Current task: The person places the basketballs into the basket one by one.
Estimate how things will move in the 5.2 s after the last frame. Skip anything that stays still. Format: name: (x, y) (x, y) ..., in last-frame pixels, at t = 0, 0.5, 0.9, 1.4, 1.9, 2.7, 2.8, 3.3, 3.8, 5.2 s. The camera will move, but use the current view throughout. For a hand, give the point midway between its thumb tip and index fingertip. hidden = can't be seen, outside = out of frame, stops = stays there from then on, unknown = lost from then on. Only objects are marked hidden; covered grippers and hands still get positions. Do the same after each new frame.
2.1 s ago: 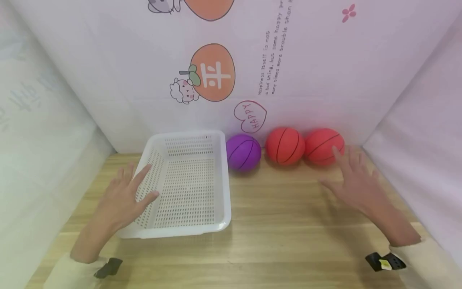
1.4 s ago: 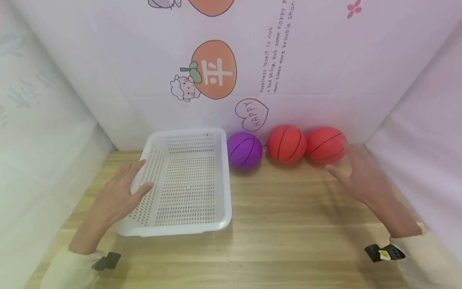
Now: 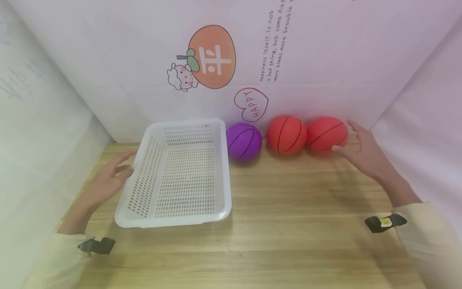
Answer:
red basketball: (327, 136) (327, 136) (327, 136) (327, 136) (327, 136) (327, 136) (327, 136) (327, 136) (326, 136) (334, 150)
right hand: (346, 132) (346, 131) (350, 129) (350, 130) (349, 130) (346, 127) (345, 127) (339, 126) (337, 127) (346, 142)

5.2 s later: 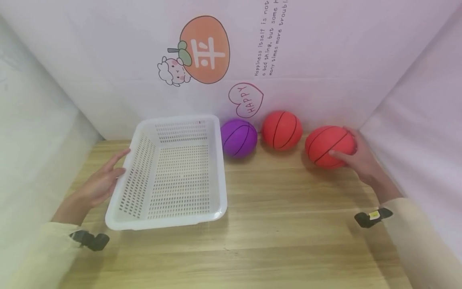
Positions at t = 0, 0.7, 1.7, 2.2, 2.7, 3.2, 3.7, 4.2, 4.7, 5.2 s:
red basketball: (330, 147) (326, 148) (314, 146) (309, 146) (303, 147) (295, 148) (287, 147) (278, 146) (263, 147) (251, 149)
right hand: (341, 138) (338, 140) (327, 137) (321, 139) (315, 139) (307, 140) (299, 139) (290, 137) (274, 138) (262, 141)

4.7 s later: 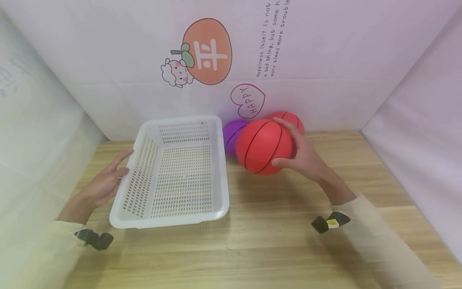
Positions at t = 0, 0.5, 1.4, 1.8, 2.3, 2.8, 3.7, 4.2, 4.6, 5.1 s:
red basketball: (265, 147) (253, 149) (229, 156) (222, 158) (210, 162) (199, 168) (188, 182) (186, 188) (187, 190) (189, 191)
right hand: (276, 138) (264, 141) (239, 147) (230, 150) (217, 155) (203, 163) (189, 182) (186, 187) (187, 191) (186, 193)

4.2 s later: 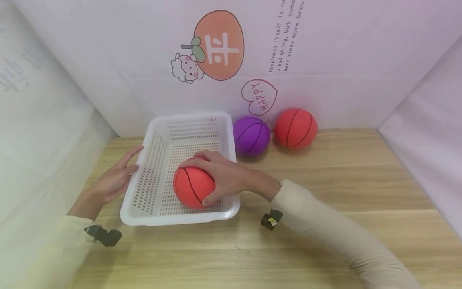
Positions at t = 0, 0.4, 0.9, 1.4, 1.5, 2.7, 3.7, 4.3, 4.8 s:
right hand: (197, 186) (197, 190) (196, 192) (196, 189) (196, 189) (211, 167) (240, 155) (259, 148) (276, 142)

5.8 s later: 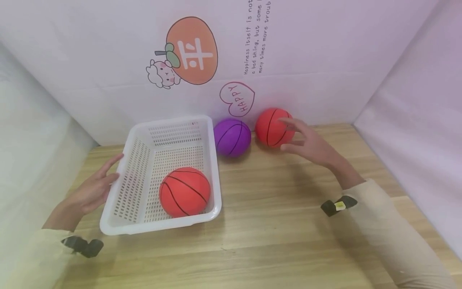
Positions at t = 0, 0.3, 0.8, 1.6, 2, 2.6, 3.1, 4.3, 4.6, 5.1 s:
right hand: (284, 133) (292, 130) (299, 130) (304, 130) (301, 129) (297, 126) (296, 124) (283, 119) (283, 119) (286, 121)

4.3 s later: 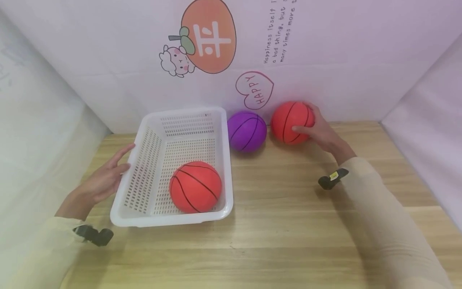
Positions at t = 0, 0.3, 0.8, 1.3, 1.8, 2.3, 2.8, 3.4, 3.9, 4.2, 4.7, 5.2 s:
red basketball: (293, 123) (294, 122) (298, 125) (300, 133) (302, 131) (301, 130) (297, 127) (294, 126) (291, 122) (286, 122) (276, 120) (265, 120)
right hand: (303, 114) (303, 114) (307, 116) (308, 124) (311, 123) (310, 121) (306, 118) (302, 117) (300, 111) (297, 112) (285, 110) (273, 109)

